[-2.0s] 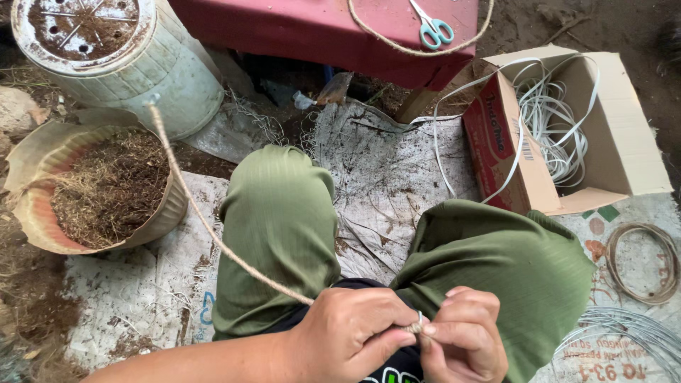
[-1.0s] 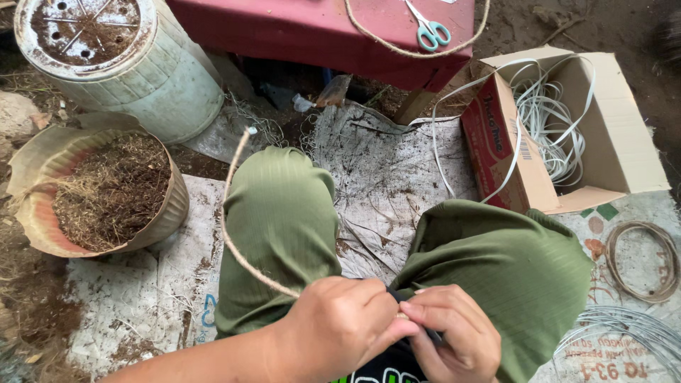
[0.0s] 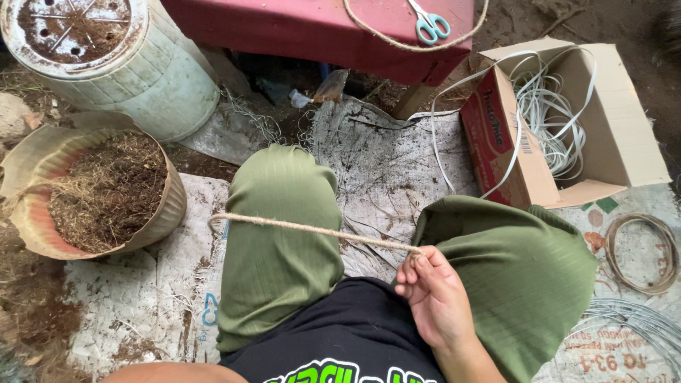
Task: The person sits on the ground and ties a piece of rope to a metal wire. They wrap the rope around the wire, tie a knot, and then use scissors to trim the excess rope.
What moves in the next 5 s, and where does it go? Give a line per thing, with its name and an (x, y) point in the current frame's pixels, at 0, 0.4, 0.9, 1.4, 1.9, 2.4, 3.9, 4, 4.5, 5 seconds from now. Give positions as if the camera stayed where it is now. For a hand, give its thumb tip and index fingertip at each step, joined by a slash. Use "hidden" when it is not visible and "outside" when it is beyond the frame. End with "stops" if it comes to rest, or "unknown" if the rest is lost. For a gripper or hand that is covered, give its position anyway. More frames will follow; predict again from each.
twine-wrapped wire: (303, 228) (300, 227) (288, 251) (285, 248) (283, 252) (273, 268) (263, 275) (262, 270) (233, 252) (225, 170)
right hand: (420, 258)/(416, 263) (410, 262)/(406, 267) (411, 301)/(406, 297) (419, 302)/(394, 294) (401, 297)/(394, 293) (411, 295)/(398, 299) (412, 289)/(408, 303) (410, 290)/(406, 303) (386, 291)/(362, 293) (373, 303)/(358, 297)

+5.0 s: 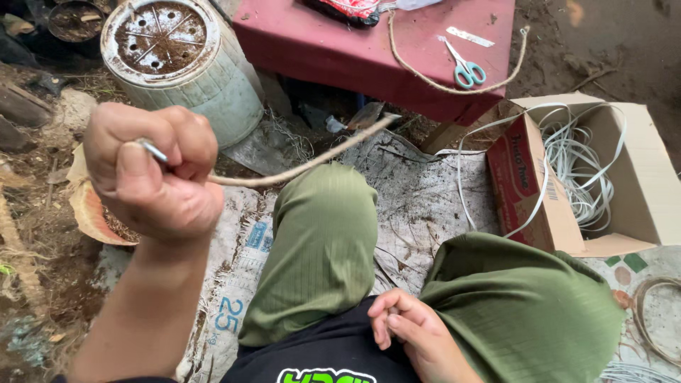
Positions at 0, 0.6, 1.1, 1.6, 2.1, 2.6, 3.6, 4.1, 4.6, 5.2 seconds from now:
twine-wrapped wire: (287, 176) (363, 291) (360, 289) (418, 306) (415, 324) (370, 365) (382, 374) (382, 365) (383, 380) (391, 370)
left hand: (153, 142)/(170, 148) (209, 183)/(240, 214) (227, 153)/(245, 182) (290, 151)/(303, 176) (311, 164)/(324, 193) (417, 226)/(414, 253) (379, 236)/(367, 262) (340, 208)/(348, 240) (351, 232)/(350, 261) (373, 222)/(370, 254)
right hand: (391, 320)/(376, 313) (361, 297)/(370, 282) (361, 300)/(374, 291) (602, 292)/(598, 266) (658, 326)/(626, 334) (627, 334)/(588, 345) (562, 295)/(537, 312) (523, 328)/(489, 346) (501, 332)/(479, 358) (549, 314)/(522, 328)

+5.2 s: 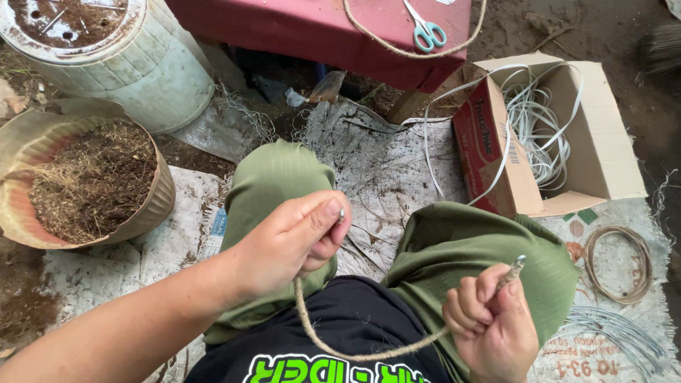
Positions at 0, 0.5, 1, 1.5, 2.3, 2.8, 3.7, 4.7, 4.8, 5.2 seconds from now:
twine-wrapped wire: (364, 359) (364, 362) (359, 367) (362, 367) (363, 364) (362, 357) (374, 352) (404, 246) (418, 220) (421, 160)
left hand: (336, 206)/(335, 241) (379, 230)/(365, 261) (435, 268)/(414, 299) (431, 262)/(408, 297) (421, 249)/(406, 272) (399, 237)/(413, 234) (350, 232)/(360, 254) (342, 84)/(350, 114) (344, 62)/(354, 92) (377, 24)/(382, 49)
right hand: (517, 283)/(491, 299) (497, 297)/(472, 312) (462, 317)/(452, 341) (449, 293)/(421, 304) (454, 277)/(431, 300) (457, 269)/(427, 291) (467, 277)/(455, 307) (541, 198)/(526, 203) (550, 166)/(534, 170) (509, 99)/(503, 100)

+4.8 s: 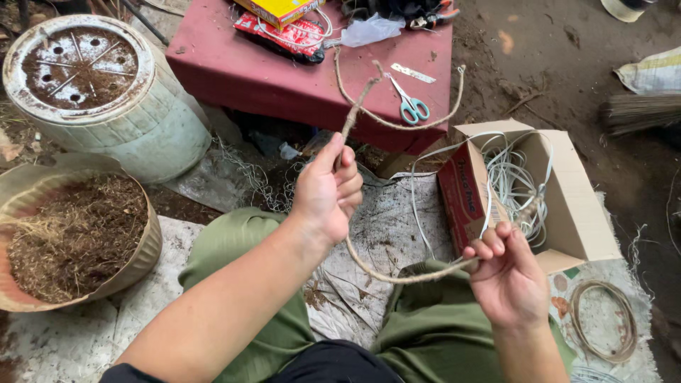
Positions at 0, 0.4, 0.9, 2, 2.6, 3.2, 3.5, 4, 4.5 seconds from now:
twine-wrapped wire: (402, 280) (408, 193) (434, 154) (430, 125) (197, 71) stops
left hand: (334, 137)/(343, 163) (363, 102)/(367, 123) (365, 84)/(371, 103) (363, 100)/(367, 104) (358, 88)/(354, 91) (279, 80)/(298, 79) (298, 210)/(311, 212) (205, 255)/(225, 257) (196, 262)/(210, 264)
right hand: (519, 232)/(505, 235) (482, 165)/(476, 167) (492, 122)/(483, 135) (467, 130)/(460, 133) (459, 144)/(459, 143) (520, 279)/(515, 279) (429, 268)/(435, 265) (475, 260)/(492, 253) (477, 250)/(475, 258)

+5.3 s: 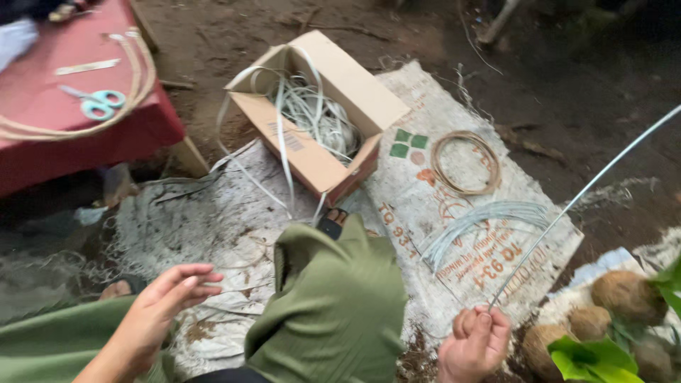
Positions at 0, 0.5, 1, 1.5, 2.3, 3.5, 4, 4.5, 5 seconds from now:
bare hooked metal wire: (580, 195) (253, 264) (186, 380) outside (263, 340) outside outside outside outside
jute twine strand: (408, 210) (408, 210) (408, 210) (408, 210) (408, 210) (505, 359) outside outside hidden
left hand: (191, 282)/(209, 273) (228, 221)/(255, 219) (63, 291)/(83, 276) outside/(349, 379) (268, 360)/(272, 341) outside outside outside outside
right hand: (485, 314)/(479, 313) (368, 357)/(370, 350) (379, 370)/(370, 366) (393, 368)/(387, 355) (430, 306)/(432, 299) (427, 313)/(420, 320) (443, 349)/(434, 345) outside outside

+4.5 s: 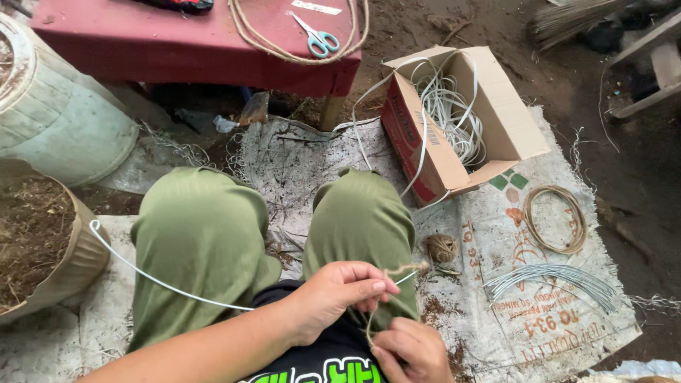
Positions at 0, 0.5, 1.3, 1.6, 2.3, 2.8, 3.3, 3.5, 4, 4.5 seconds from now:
bare hooked metal wire: (234, 306) (285, 305) stops
jute twine strand: (372, 314) (394, 300) (402, 314) (393, 316) (374, 323) (376, 327) (379, 338) (378, 338) stops
left hand: (383, 284)/(394, 293) (377, 271)/(383, 280) (348, 318)/(349, 333) (327, 314)/(328, 328) (357, 325)/(358, 344) (367, 329)/(358, 356) (369, 336)/(374, 326) (370, 336)/(367, 334) (361, 349)/(349, 348) (365, 341)/(350, 342)
right hand: (379, 343)/(384, 338) (442, 374)/(441, 364) (546, 305)/(526, 300) (606, 352)/(577, 339) (384, 337)/(384, 303) (379, 336)/(386, 326) (384, 339)/(391, 338) (383, 340)/(388, 337) (377, 348)/(385, 344) (382, 343)/(386, 335)

